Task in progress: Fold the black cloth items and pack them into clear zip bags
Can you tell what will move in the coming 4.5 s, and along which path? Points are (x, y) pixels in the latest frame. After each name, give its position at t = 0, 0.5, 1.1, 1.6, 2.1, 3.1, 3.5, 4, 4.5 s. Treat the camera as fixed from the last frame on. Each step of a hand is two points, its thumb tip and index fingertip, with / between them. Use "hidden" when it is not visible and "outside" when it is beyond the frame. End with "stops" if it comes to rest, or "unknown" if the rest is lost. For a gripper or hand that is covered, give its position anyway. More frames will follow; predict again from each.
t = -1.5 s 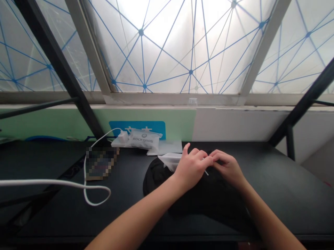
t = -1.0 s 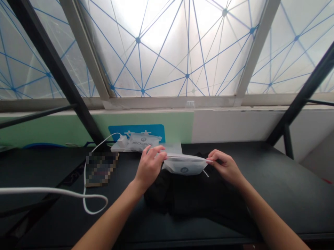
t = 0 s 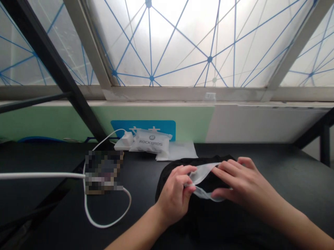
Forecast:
frosted zip bag: (205, 182) (202, 183) (200, 180) (193, 178) (192, 182) (186, 181) (186, 186) (188, 155) (169, 151)
black cloth with white logo: (209, 183) (210, 182) (217, 187) (224, 204) (231, 196) (245, 181) stops
left hand: (192, 188)/(194, 185) (198, 202)/(196, 167) (179, 171)/(188, 167) (173, 167)/(182, 162) (171, 168)/(176, 161) (144, 150)/(139, 149) (142, 147)/(144, 148) (129, 192)/(128, 195) (173, 202)/(182, 203)
right hand: (211, 189)/(211, 173) (216, 182)/(213, 174) (221, 184)/(215, 182) (244, 207)/(223, 190) unknown

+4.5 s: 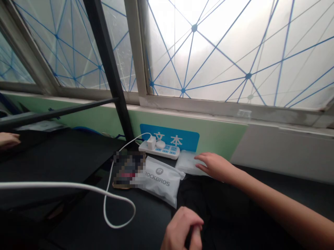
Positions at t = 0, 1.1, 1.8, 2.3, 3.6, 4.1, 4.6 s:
frosted zip bag: (192, 163) (203, 163) stops
black cloth with white logo: (297, 231) (297, 231) (268, 213) (263, 213) (255, 236) (251, 234) (273, 241)
left hand: (198, 225)/(207, 229) (203, 172)/(198, 160) (253, 204)/(247, 182) (256, 237)/(250, 199) (178, 193)/(193, 188) (199, 235)/(202, 238) (200, 204)/(202, 202)
right hand: (197, 165)/(194, 160) (237, 183)/(228, 177) (272, 209)/(264, 198) (260, 188)/(256, 189) outside/(332, 232) outside outside

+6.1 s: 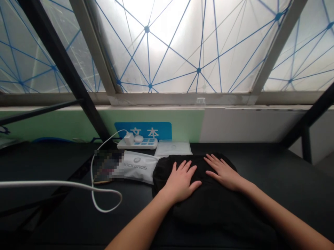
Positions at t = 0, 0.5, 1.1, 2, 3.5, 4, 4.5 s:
frosted zip bag: (138, 167) (138, 167) (134, 171) (177, 143) (189, 159) (190, 164) (187, 166)
black cloth with white logo: (202, 186) (194, 183) stops
black cloth with white logo: hidden hidden hidden hidden (190, 159) (193, 166) (201, 168)
left hand: (201, 182)/(197, 166) (172, 152)/(177, 151) (150, 158)/(150, 161) (190, 132)/(195, 136) (174, 161)/(178, 160) (178, 169)/(179, 169) (178, 182)/(178, 159)
right hand: (206, 172)/(203, 158) (198, 176)/(192, 165) (188, 216)/(178, 184) (200, 147)/(200, 139) (206, 155)/(204, 155) (195, 172)/(196, 159) (199, 167)/(197, 164)

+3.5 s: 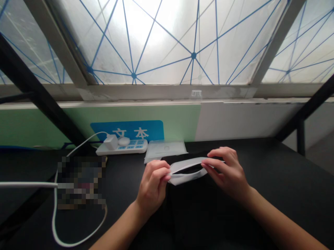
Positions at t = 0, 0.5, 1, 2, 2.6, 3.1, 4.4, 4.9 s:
frosted zip bag: (187, 172) (188, 178) (184, 180) (172, 163) (172, 161) (170, 162) (166, 152) (166, 149)
black cloth with white logo: (188, 169) (194, 179) (201, 178) (190, 199) (199, 190) stops
left hand: (167, 175)/(172, 174) (173, 188)/(175, 188) (173, 212)/(172, 175) (145, 155)/(151, 157) (153, 158)/(159, 155) (157, 186)/(171, 175) (161, 161)/(164, 157) (163, 161)/(165, 155)
right hand: (207, 163)/(204, 164) (194, 185)/(194, 169) (198, 177)/(196, 173) (202, 206)/(196, 212) (207, 206)/(199, 191) (197, 167)/(186, 162) (176, 160)/(172, 157) (178, 157)/(176, 145)

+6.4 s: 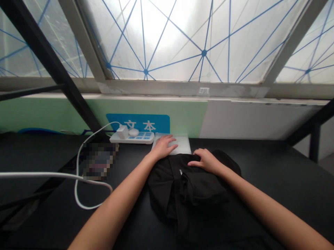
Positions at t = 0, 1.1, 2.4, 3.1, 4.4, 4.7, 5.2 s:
black cloth with white logo: (202, 185) (190, 174) (195, 164) (178, 158) (190, 172) (197, 172) (205, 174)
left hand: (176, 145)/(176, 140) (174, 163)/(180, 160) (177, 157)/(180, 155) (174, 135)/(173, 138) (155, 185)/(162, 179) (160, 182)/(166, 181) (155, 149)/(158, 153)
right hand: (187, 165)/(193, 160) (196, 174)/(193, 169) (207, 157)/(202, 156) (179, 221)/(182, 185) (227, 192)/(222, 187) (239, 169)/(236, 167) (276, 141)/(271, 140)

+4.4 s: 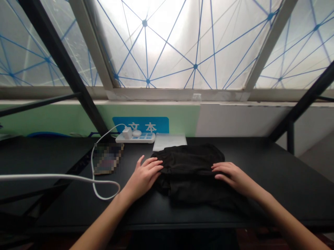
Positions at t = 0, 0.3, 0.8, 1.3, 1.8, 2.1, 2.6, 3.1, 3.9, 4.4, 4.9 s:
black cloth with white logo: (188, 165) (194, 164) (199, 161) (193, 170) (193, 171) (193, 172) (193, 171) (193, 171) (194, 171) (192, 170) (190, 171)
left hand: (158, 173)/(164, 169) (163, 168)/(168, 168) (161, 138)/(163, 142) (161, 146)/(160, 144) (191, 169)/(191, 159) (189, 172)/(190, 159) (186, 171)/(189, 159) (182, 164)/(184, 159) (179, 176)/(184, 161) (203, 203)/(202, 188) (207, 198)/(208, 193)
right hand: (216, 176)/(213, 173) (224, 156)/(223, 156) (243, 131)/(243, 131) (204, 146)/(204, 144) (196, 159)/(194, 158) (193, 163)/(191, 162) (207, 144)/(210, 148) (207, 145)/(205, 143) (210, 183)/(210, 179) (202, 151)/(204, 148) (205, 148)/(202, 144)

